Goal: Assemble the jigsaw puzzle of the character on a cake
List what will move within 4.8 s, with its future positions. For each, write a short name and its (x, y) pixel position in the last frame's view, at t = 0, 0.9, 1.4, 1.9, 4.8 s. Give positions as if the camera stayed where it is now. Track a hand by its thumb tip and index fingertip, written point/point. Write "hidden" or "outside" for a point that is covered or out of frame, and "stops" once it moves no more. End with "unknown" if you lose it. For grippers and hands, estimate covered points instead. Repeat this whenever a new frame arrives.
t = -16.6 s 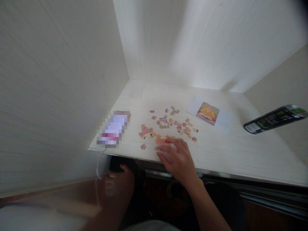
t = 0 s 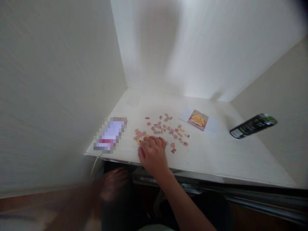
small jigsaw puzzle piece: hidden hidden (174, 121) (185, 110) (178, 113)
right hand: (141, 149)/(140, 146) (177, 121)/(171, 120) (174, 123)/(173, 122) (185, 107)/(184, 119) (178, 110)/(181, 118)

